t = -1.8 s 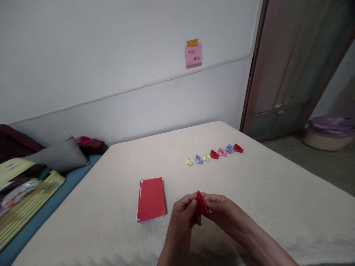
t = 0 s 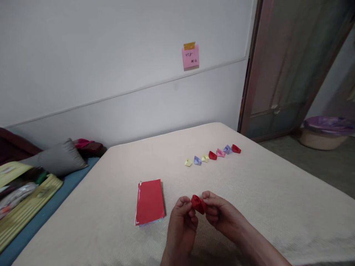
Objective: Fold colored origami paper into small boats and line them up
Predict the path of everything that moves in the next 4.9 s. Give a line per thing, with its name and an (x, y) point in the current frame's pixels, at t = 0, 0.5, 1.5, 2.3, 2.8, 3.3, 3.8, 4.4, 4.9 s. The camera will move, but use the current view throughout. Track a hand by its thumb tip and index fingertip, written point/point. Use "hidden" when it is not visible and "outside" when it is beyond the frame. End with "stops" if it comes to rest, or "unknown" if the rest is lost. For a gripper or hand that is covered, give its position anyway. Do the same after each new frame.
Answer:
left hand: (192, 203)/(189, 201) (202, 209)/(200, 201) (201, 209)/(208, 212) (197, 204)/(203, 204) (193, 203)/(201, 209) (192, 204)/(200, 207) (191, 205)/(191, 191) (188, 204)/(196, 205) (191, 204)/(198, 207)
right hand: (205, 201)/(208, 199) (205, 200)/(208, 198) (206, 204)/(206, 200) (200, 207)/(195, 207) (208, 200)/(207, 207) (205, 202)/(198, 203) (202, 203)/(196, 204) stops

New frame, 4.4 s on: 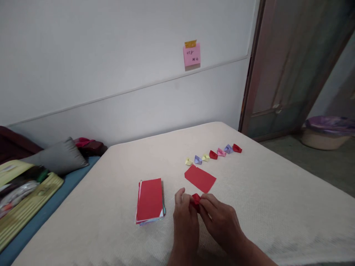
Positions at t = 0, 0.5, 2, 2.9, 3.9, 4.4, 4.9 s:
red origami paper boat: (196, 200) (196, 200) (196, 200) (195, 203) (195, 205) (194, 207) (195, 210)
left hand: (188, 203)/(196, 204) (191, 203)/(198, 206) (191, 207)/(198, 208) (194, 201)/(192, 195) (196, 203)/(191, 193) (189, 203)/(187, 194) (193, 209)/(191, 196)
right hand: (202, 203)/(197, 204) (203, 204)/(197, 205) (202, 203)/(194, 202) (203, 202)/(197, 204) (201, 201)/(198, 207) (200, 200)/(196, 208) (203, 208)/(200, 214)

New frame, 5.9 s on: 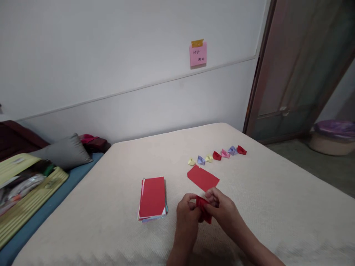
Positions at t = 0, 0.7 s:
red origami paper boat: (203, 208) (199, 202)
left hand: (201, 209)/(202, 200) (194, 203)/(194, 193)

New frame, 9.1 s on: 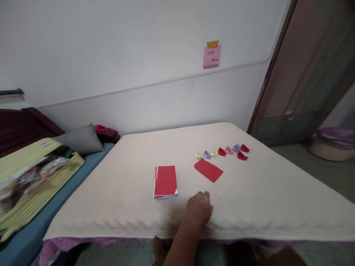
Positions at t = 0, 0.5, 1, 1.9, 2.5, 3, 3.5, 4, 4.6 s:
red origami paper sheet: (209, 170) (209, 170) (208, 169) (204, 174) (211, 182) (209, 186) (206, 176) stops
left hand: (210, 206)/(209, 199) (209, 207)/(209, 200) (205, 204)/(207, 195) (190, 177)/(192, 175) (202, 178)/(203, 177) (201, 179)/(200, 180) (201, 178)/(202, 177) (206, 180)/(203, 176) (202, 180)/(202, 179)

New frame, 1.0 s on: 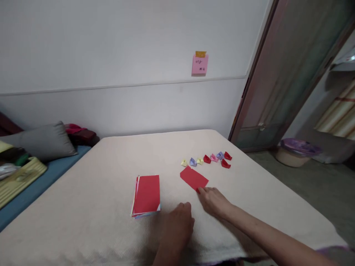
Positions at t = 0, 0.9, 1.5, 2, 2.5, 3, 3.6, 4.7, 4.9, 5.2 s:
red origami paper sheet: (194, 178) (190, 186) (197, 197) (195, 201) (192, 189) (194, 188) (191, 189) (196, 191) stops
left hand: (190, 219)/(191, 208) (175, 188)/(177, 185) (188, 191)/(188, 190) (187, 192)/(186, 192) (187, 192)/(187, 189) (191, 193)/(189, 187) (188, 193)/(188, 192) (198, 200)/(196, 197) (196, 198)/(194, 196) (196, 198)/(192, 195)
right hand: (201, 197)/(199, 192) (200, 193)/(191, 184) (210, 189)/(202, 182) (207, 201)/(199, 197) (204, 198)/(202, 201) (200, 193)/(205, 193) (206, 190)/(205, 176) (201, 192)/(207, 197) (201, 193)/(206, 180) (199, 195)/(202, 185)

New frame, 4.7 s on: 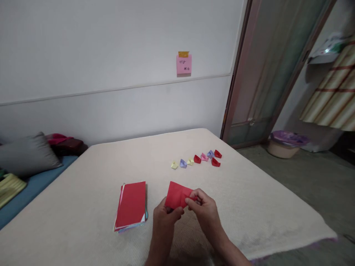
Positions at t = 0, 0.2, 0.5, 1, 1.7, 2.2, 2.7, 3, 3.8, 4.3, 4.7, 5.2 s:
left hand: (183, 206)/(181, 203) (181, 205)/(180, 201) (181, 204)/(178, 201) (168, 198)/(164, 191) (177, 204)/(178, 197) (173, 205)/(168, 189) (174, 203)/(167, 191) (173, 202)/(166, 191) (178, 202)/(166, 187) (182, 205)/(181, 205) (184, 208)/(182, 202) (184, 207)/(180, 197)
right hand: (186, 197)/(192, 201) (186, 198)/(192, 183) (183, 200)/(188, 189) (179, 208)/(178, 203) (184, 208)/(185, 199) (187, 202)/(190, 208) (187, 203)/(193, 209) (185, 206)/(193, 206) (185, 203)/(189, 186) (184, 203)/(186, 195) (187, 196)/(188, 193) (186, 199)/(192, 194)

